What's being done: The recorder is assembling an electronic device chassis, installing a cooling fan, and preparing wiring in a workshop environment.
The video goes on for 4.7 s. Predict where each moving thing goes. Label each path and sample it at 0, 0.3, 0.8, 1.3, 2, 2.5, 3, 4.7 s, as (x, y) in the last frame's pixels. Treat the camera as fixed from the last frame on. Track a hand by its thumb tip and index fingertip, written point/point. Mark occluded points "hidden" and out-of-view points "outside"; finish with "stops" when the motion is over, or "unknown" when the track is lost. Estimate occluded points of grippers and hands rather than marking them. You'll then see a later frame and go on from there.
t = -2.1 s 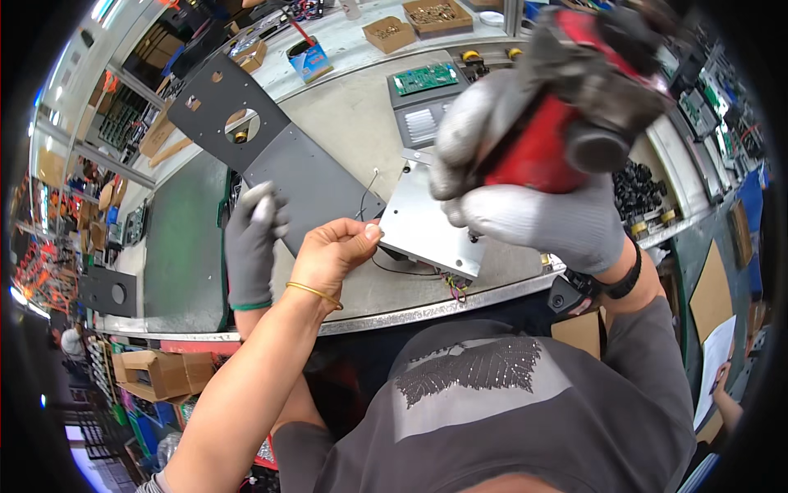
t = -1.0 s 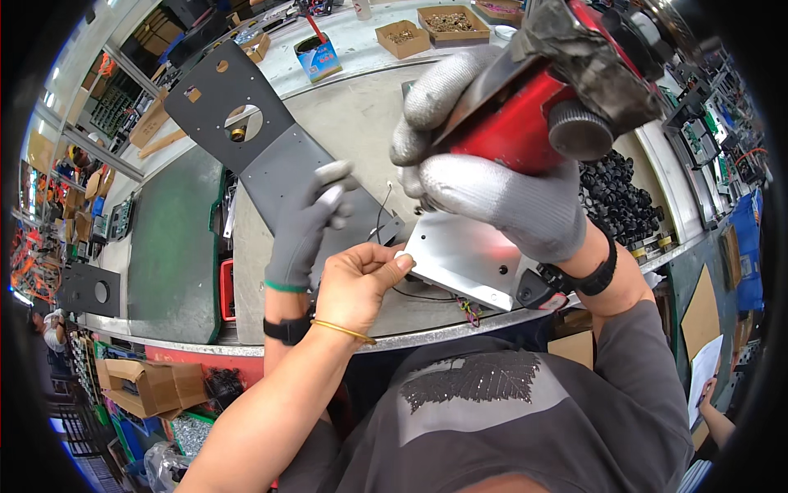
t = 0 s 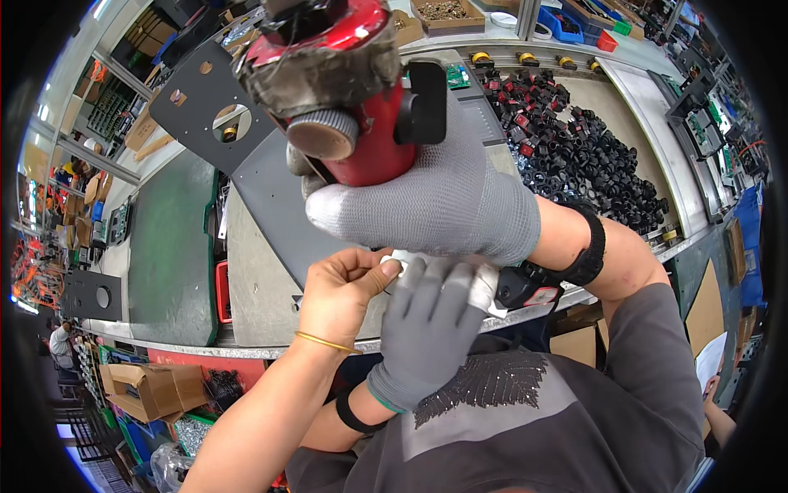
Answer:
red pneumatic screwdriver: (351, 111) (390, 84) (412, 94) (372, 102) (383, 100) (387, 114) (651, 170) hidden
heatsink module with silver plate: (449, 265) (449, 252) (448, 252) (441, 252) (442, 252) (442, 257) (441, 249) (466, 249)
left hand: (470, 308)/(481, 271) (475, 308)/(487, 271) (473, 305)/(485, 272) (471, 305)/(481, 273) (473, 301)/(481, 275) (475, 306)/(486, 274) (450, 295)/(471, 261) (427, 234)/(422, 174)
right hand: (321, 208)/(315, 158) (343, 180)/(330, 126) (350, 188)/(329, 132) (341, 186)/(324, 125) (340, 183)/(334, 119) (344, 204)/(324, 146) (474, 260)/(421, 218) unknown

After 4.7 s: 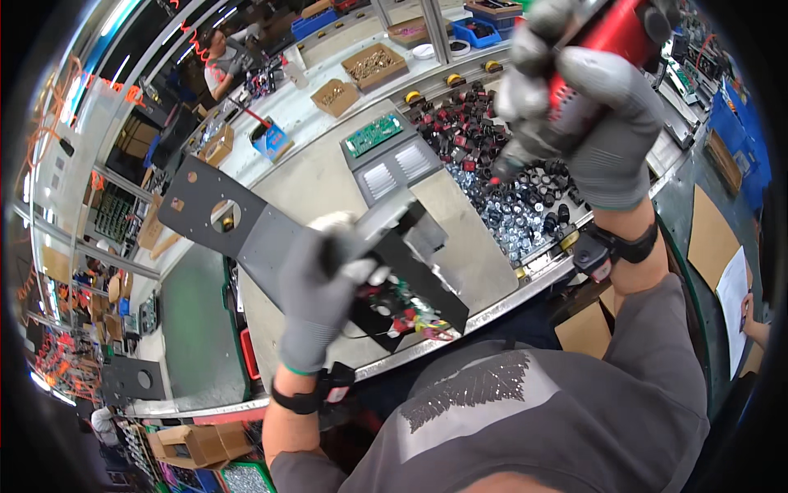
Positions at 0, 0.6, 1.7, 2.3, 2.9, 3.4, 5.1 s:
red pneumatic screwdriver: (591, 68) (530, 170) (514, 173) (532, 167) (527, 177) stops
heatsink module with silver plate: (404, 269) (293, 165) (267, 182) (296, 156) stops
gray L-shaped chassis panel: (255, 234) (255, 234) (255, 234) (255, 234) (259, 245) (300, 260) (357, 325)
left hand: (362, 266)/(346, 224) (266, 152)/(253, 139) (248, 200)/(252, 190) (308, 311)/(295, 284) (362, 337)/(358, 314) (293, 352)/(283, 315) (327, 356)/(327, 342)
right hand: (586, 63)/(528, 19) (524, 195)/(522, 184) (515, 194)/(520, 177) (537, 186)/(546, 168) (411, 271)/(390, 250) (486, 248)/(465, 242) (370, 310)/(362, 310)

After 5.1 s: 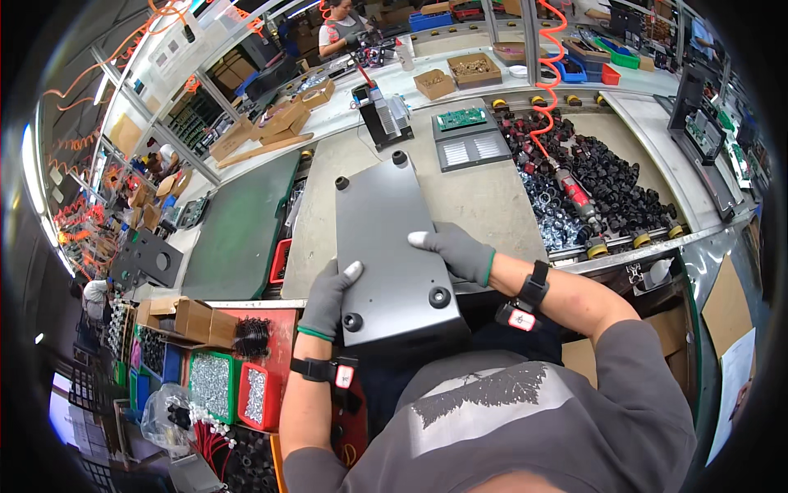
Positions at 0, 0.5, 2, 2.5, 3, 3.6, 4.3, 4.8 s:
gray L-shaped chassis panel: (392, 253) (272, 231) (398, 212) (366, 196) (392, 201) (379, 199) stops
black cooling fan: hidden hidden hidden hidden hidden hidden (601, 184) (297, 136)
left hand: (356, 264)/(360, 258) (289, 240)/(307, 234) (391, 286)/(392, 261) (366, 269)/(372, 245) (443, 307)/(453, 292) (522, 321)/(529, 298) (559, 266)/(514, 109) (296, 164)/(282, 137)
right hand: (411, 234)/(403, 239) (287, 212)/(291, 211) outside (669, 344)/(672, 336) (621, 339)/(625, 333) (614, 349)/(620, 345) (648, 213)/(659, 115) (577, 201)/(586, 189)

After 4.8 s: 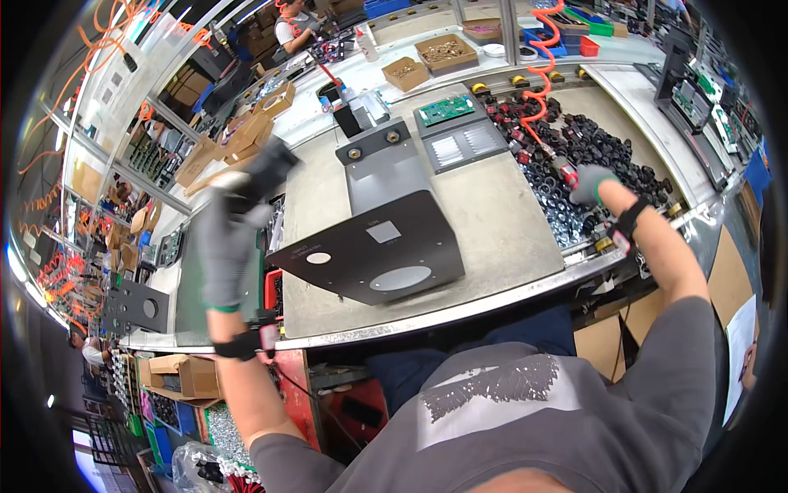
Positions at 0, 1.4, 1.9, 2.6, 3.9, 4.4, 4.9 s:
red pneumatic screwdriver: (568, 173) (511, 240) (546, 299) (515, 296) (436, 332) (430, 322) (428, 308)
gray L-shaped chassis panel: (382, 228) (395, 220) stops
left hand: (268, 210)/(245, 182) (400, 291)/(388, 282) (453, 266)/(440, 249) (457, 247)/(452, 247) (342, 310)/(357, 301) (336, 301)/(350, 289) (277, 339)/(257, 324)
right hand: (574, 189)/(580, 174) (537, 239)/(518, 225) (553, 335)/(550, 314) (513, 329)/(520, 316) (447, 362)/(452, 349) (440, 356)/(444, 339) (439, 342)/(431, 315)

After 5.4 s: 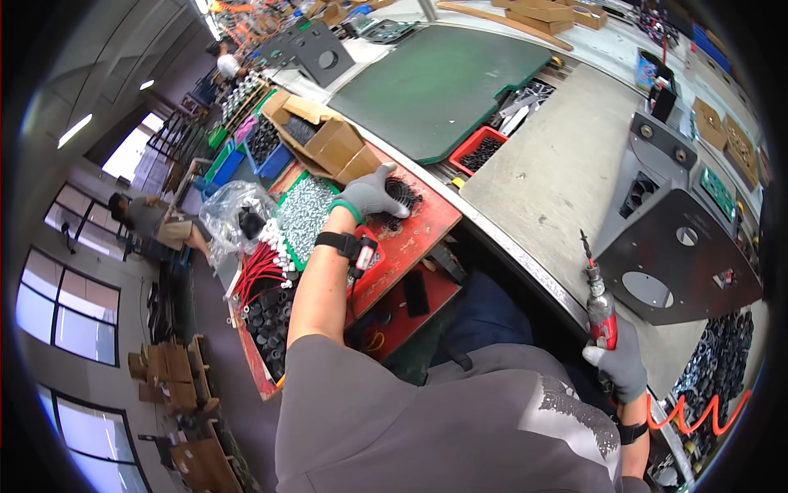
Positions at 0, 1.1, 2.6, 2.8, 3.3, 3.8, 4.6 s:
red pneumatic screwdriver: (602, 320) (633, 398) (647, 409) (663, 427) (659, 442) hidden hidden
gray L-shaped chassis panel: (665, 234) (665, 234) (678, 240) (670, 274) (693, 289) stops
black cooling fan: (638, 197) (638, 197) (638, 197) (638, 197) (650, 231) (674, 288) (686, 312)
round wire fan grille: hidden (558, 274) (647, 286) (658, 307) (674, 325) stops
left hand: (403, 216)/(389, 167) (544, 279)/(562, 232) (631, 275)/(629, 242) (644, 319)/(637, 296) (660, 204)/(666, 202) (674, 298)/(691, 272) (698, 301)/(699, 299)
right hand: (586, 356)/(597, 335) (606, 433)/(622, 399) (630, 430)/(615, 435) (641, 450)/(640, 439) (640, 462)/(644, 442) (625, 467)/(636, 451) (628, 473)/(650, 445)

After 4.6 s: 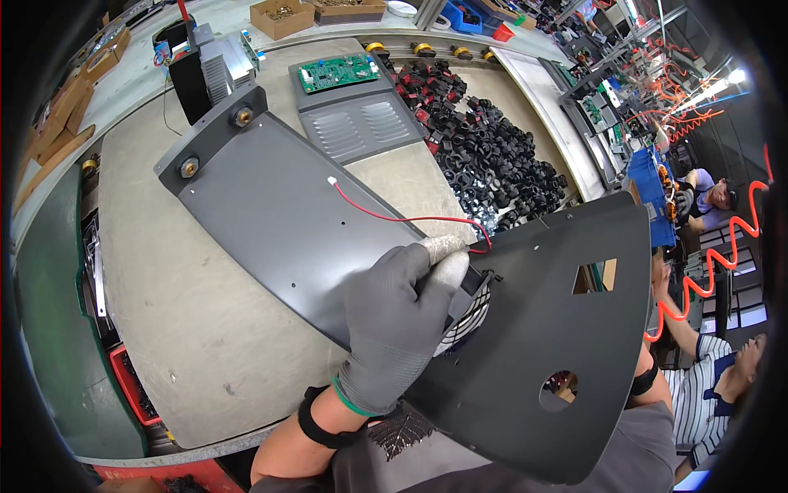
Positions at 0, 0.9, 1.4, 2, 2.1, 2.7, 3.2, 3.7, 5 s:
red pneumatic screwdriver: hidden hidden (557, 323) (495, 350) (469, 362) (388, 348) (382, 344) (399, 357) (439, 393)
gray L-shaped chassis panel: (468, 308) (460, 314) (433, 292) (386, 281) stops
black cooling fan: (458, 293) (459, 298) (450, 297) (424, 296) (424, 296) hidden hidden hidden hidden
left hand: (457, 261)/(453, 247) (457, 401)/(456, 310) (446, 357)/(461, 314) (194, 409)/(160, 388) (173, 412)/(143, 391) (142, 369)/(155, 355) (124, 362)/(125, 352) (161, 366)/(156, 346) (319, 418)/(325, 394)
right hand: (562, 361)/(546, 327) (565, 366)/(562, 346) (563, 370)/(557, 351) (517, 380)/(507, 350) (498, 390)/(484, 358) (422, 357)/(402, 334) (418, 357)/(395, 332) (433, 368)/(413, 341) (469, 424)/(445, 396)

